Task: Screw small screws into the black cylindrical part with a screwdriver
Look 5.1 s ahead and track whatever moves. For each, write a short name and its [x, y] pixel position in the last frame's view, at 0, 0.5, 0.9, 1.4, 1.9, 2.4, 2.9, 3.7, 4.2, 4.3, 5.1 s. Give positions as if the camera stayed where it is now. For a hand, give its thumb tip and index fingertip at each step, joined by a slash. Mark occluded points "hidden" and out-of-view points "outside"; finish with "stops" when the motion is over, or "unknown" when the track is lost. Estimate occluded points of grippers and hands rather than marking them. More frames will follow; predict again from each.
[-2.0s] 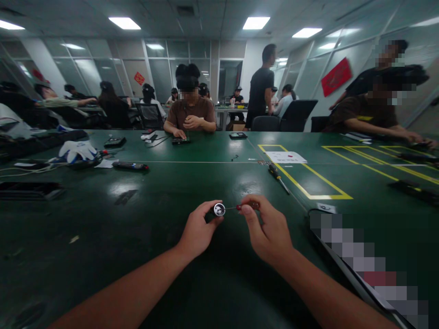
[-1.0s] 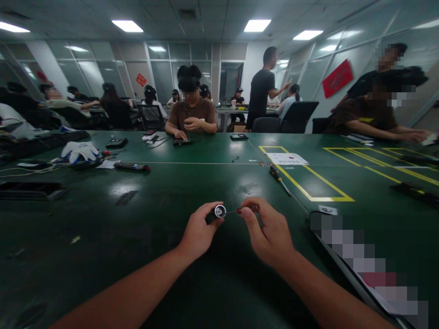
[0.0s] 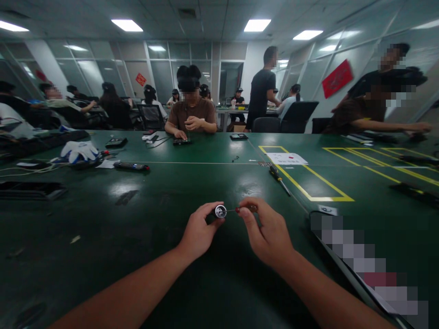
black cylindrical part with silver rim: [219, 212] [219, 212] [219, 212] [218, 212] [218, 212] [217, 211] [211, 212] [206, 214] stops
small screwdriver with red and amber handle: [238, 210] [238, 208] [238, 211] [239, 209] [238, 209] [237, 208] [235, 210] [229, 209] [238, 204] [237, 203] [231, 207]
left hand: [221, 218]/[224, 203] [221, 218]/[223, 203] [221, 218]/[223, 203] [221, 218]/[223, 203] [220, 218]/[223, 203] [219, 216]/[222, 201] [211, 219]/[217, 204] [207, 218]/[211, 212] stops
right hand: [243, 209]/[239, 208] [244, 209]/[240, 206] [244, 210]/[239, 208] [245, 208]/[240, 206] [243, 209]/[239, 207] [241, 209]/[237, 204] [241, 203]/[237, 204] [234, 204]/[233, 205] [245, 195]/[241, 200] [246, 194]/[241, 198] [237, 202]/[232, 202]

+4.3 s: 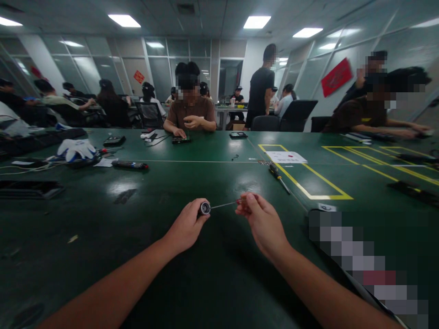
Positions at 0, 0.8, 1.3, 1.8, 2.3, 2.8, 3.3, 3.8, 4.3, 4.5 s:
small screwdriver with red and amber handle: [237, 202] [231, 206] [228, 209] [231, 206] [237, 205] [231, 206] [229, 209] [229, 208] [231, 205] [233, 206]
right hand: [247, 193]/[241, 197] [238, 201]/[233, 201] [232, 208]/[227, 209] [236, 201]/[232, 203] [245, 192]/[240, 200] [237, 200]/[232, 202] [235, 203]/[230, 205] [235, 201]/[230, 207] [237, 199]/[232, 201] [240, 195]/[235, 203]

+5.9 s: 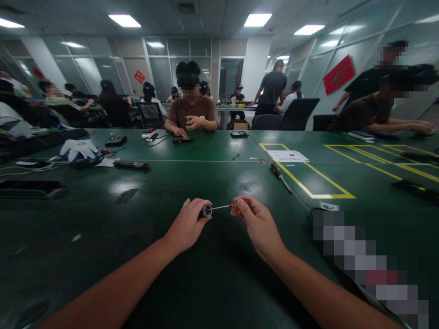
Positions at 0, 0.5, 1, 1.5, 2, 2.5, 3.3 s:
right hand: [237, 199]/[233, 201] [244, 194]/[239, 197] [236, 203]/[230, 203] [236, 204]/[230, 205] [235, 203]/[231, 205] [237, 203]/[233, 205] [235, 206]/[232, 205]

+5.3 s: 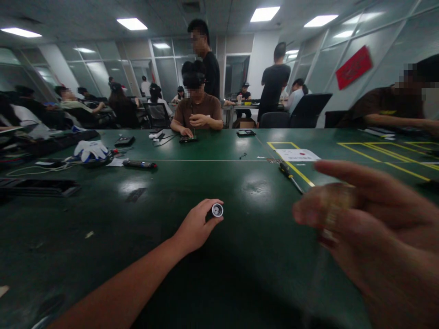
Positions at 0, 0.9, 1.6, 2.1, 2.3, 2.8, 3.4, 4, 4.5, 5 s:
small screwdriver with red and amber handle: [327, 238] [236, 202] [236, 199] [235, 201] [232, 205] [237, 203] [240, 201] [237, 208] [243, 204] [241, 202]
right hand: [327, 227]/[318, 196] [241, 199]/[237, 192] [243, 191]/[243, 187] [238, 199]/[237, 193] [237, 200]/[233, 199] [243, 196]/[239, 198] [248, 194]/[243, 196] [246, 199]/[237, 208] [248, 193]/[246, 201] [249, 193]/[244, 197]

